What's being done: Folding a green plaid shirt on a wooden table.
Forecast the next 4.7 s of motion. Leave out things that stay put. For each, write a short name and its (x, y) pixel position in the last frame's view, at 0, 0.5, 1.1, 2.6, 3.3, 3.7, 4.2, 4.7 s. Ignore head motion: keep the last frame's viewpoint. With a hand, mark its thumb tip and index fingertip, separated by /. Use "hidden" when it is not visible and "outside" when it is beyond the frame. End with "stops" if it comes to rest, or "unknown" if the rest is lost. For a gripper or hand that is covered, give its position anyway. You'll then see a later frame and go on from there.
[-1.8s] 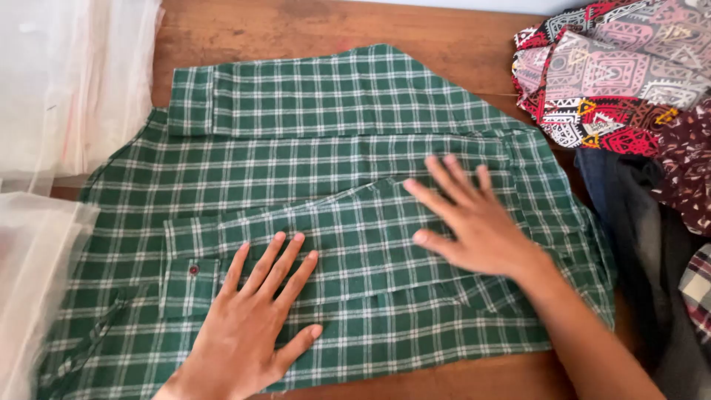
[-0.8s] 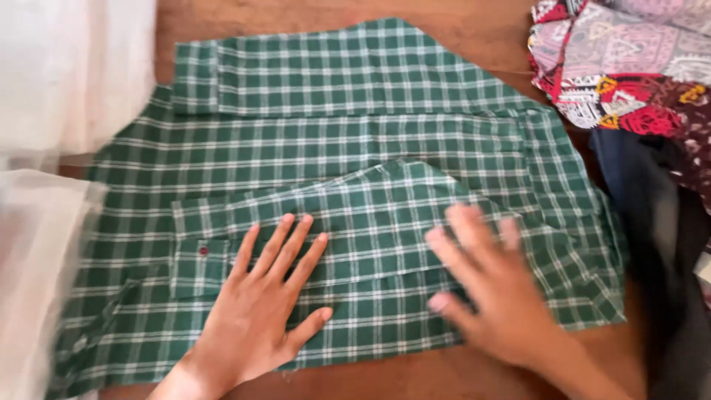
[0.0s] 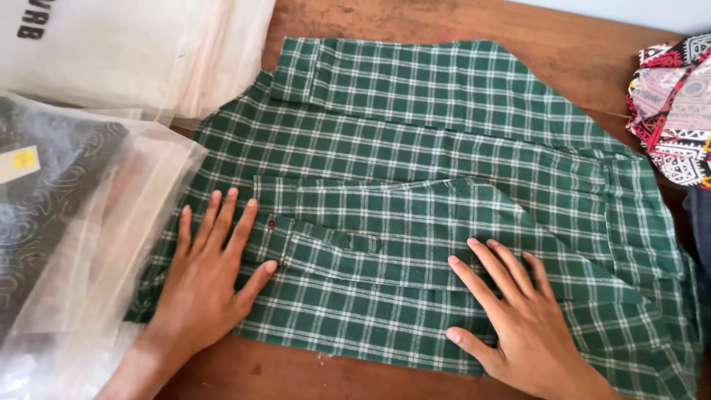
left hand: (272, 263)/(254, 201) (351, 258)/(346, 196) (350, 256)/(350, 196) (264, 283)/(231, 214) (469, 181)/(467, 118) (475, 186)/(475, 123) (479, 191)/(479, 123) (483, 198)/(500, 152)
right hand: (450, 328)/(451, 260) (404, 257)/(404, 194) (460, 325)/(454, 253) (418, 311)/(409, 241) (417, 300)/(413, 232) (441, 285)/(445, 221) (474, 240)/(508, 181) (472, 241)/(492, 182)

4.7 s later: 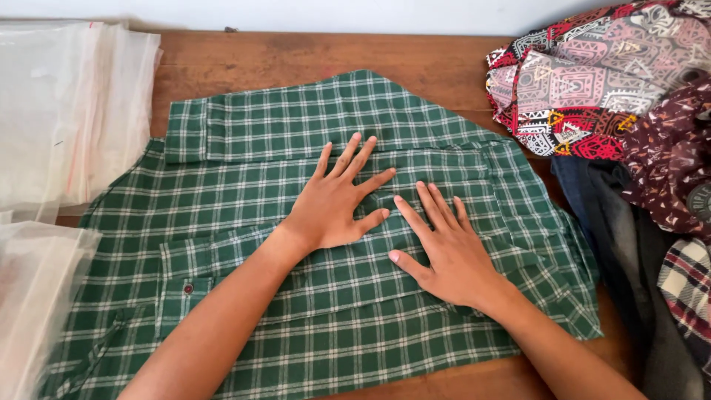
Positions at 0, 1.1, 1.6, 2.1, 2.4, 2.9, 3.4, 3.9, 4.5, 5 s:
left hand: (390, 214)/(395, 171) (390, 211)/(393, 169) (389, 210)/(394, 168) (390, 211)/(393, 170) (391, 211)/(394, 168) (391, 214)/(395, 171) (389, 218)/(389, 170) (376, 272)/(378, 214) (179, 335)/(134, 279) (162, 359)/(115, 298)
right hand: (392, 255)/(395, 198) (391, 253)/(394, 199) (391, 252)/(395, 197) (393, 254)/(396, 198) (394, 254)/(396, 200) (393, 257)/(395, 202) (449, 217)/(461, 169) (405, 262)/(402, 204) (401, 258)/(401, 200) (365, 311)/(346, 249)

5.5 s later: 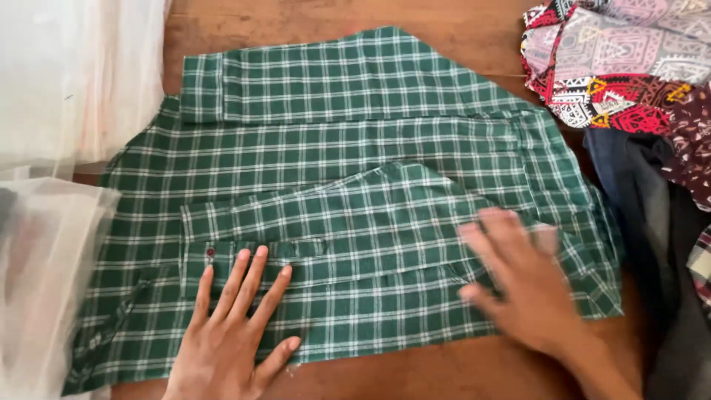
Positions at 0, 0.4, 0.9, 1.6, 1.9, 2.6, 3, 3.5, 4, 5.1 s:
left hand: (301, 338)/(290, 268) (301, 336)/(290, 261) (302, 339)/(289, 263) (332, 345)/(363, 307) (378, 389)/(411, 335) (395, 392)/(411, 312) (373, 392)/(373, 303) (227, 377)/(177, 307) (259, 365)/(228, 289) (409, 317)/(401, 237)
right hand: (464, 287)/(465, 227) (444, 288)/(463, 222) (512, 288)/(513, 236) (476, 377)/(454, 325) (468, 356)/(465, 314) (415, 359)/(404, 298) (387, 377)/(379, 290) outside/(311, 321) (294, 398)/(245, 321) (416, 302)/(412, 230)

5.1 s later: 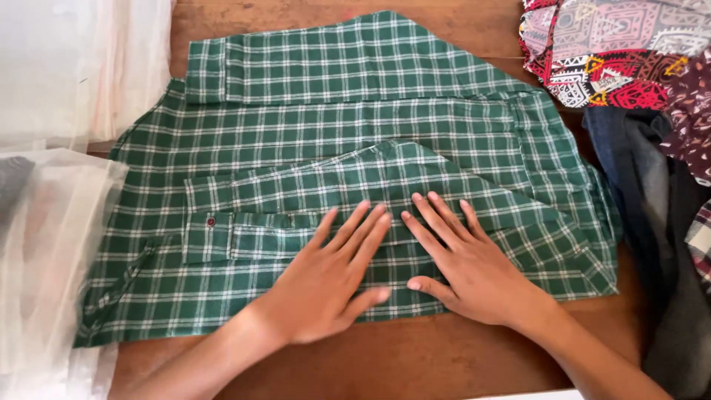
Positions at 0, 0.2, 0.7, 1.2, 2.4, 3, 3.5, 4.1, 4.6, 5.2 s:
green plaid shirt: (350, 183) (350, 183) (350, 183) (350, 183) (350, 183) (350, 183) (350, 183) (350, 183) (350, 183) (332, 179)
left hand: (393, 294)/(389, 218) (422, 224)/(438, 175) (428, 229)/(424, 161) (415, 213)/(410, 148) (305, 263)/(325, 212) (156, 252)/(206, 206) (167, 274)/(224, 231) (216, 278)/(220, 211) (233, 250)/(197, 199) (168, 225)/(155, 200)
right hand: (406, 284)/(404, 214) (405, 287)/(403, 218) (463, 248)/(489, 186) (448, 248)/(449, 191) (471, 244)/(448, 203) (522, 214)/(500, 191) (531, 217)/(505, 191) (490, 221)/(486, 183) (390, 195)/(392, 139) (416, 137)/(417, 151)

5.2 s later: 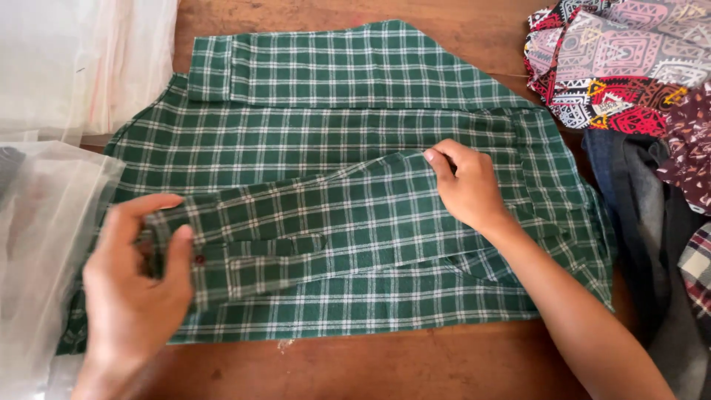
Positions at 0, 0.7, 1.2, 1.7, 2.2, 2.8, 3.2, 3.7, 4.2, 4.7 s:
left hand: (185, 229)/(174, 204) (227, 250)/(186, 214) (297, 292)/(288, 218) (422, 225)/(434, 178) (427, 224)/(429, 169) (421, 225)/(411, 158) (283, 189)/(258, 135) (185, 249)/(171, 231) (162, 202)/(144, 219) (193, 216)/(168, 216)
right hand: (428, 153)/(428, 167) (458, 132)/(478, 146) (479, 239)/(482, 182) (419, 254)/(435, 177) (435, 241)/(457, 171) (455, 226)/(473, 167) (448, 226)/(464, 167) (449, 211)/(458, 173) (404, 165)/(421, 176) (432, 155)/(461, 168)

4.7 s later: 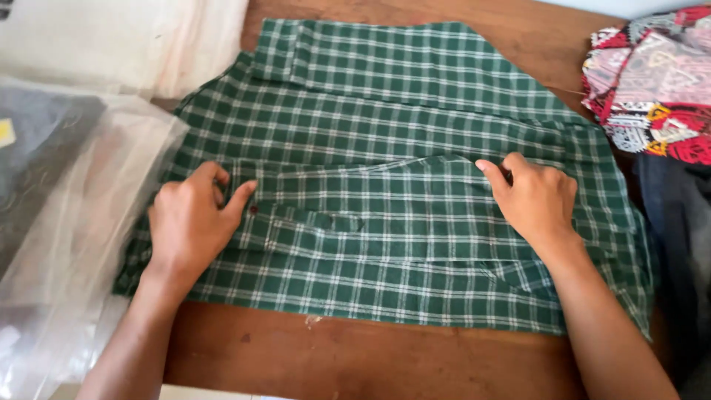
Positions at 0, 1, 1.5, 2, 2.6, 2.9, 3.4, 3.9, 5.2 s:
left hand: (247, 191)/(223, 188) (256, 193)/(232, 186) (244, 180)/(231, 195) (265, 192)/(242, 171) (290, 226)/(301, 173) (325, 240)/(333, 184) (325, 240)/(327, 180) (321, 247)/(308, 180) (234, 178)/(228, 184)
right hand: (484, 165)/(512, 181) (572, 197)/(599, 215) (471, 159)/(482, 166) (518, 144)/(533, 166) (538, 231)/(553, 184) (451, 240)/(460, 181) (473, 203)/(484, 151) (415, 246)/(409, 184) (473, 174)/(482, 171)

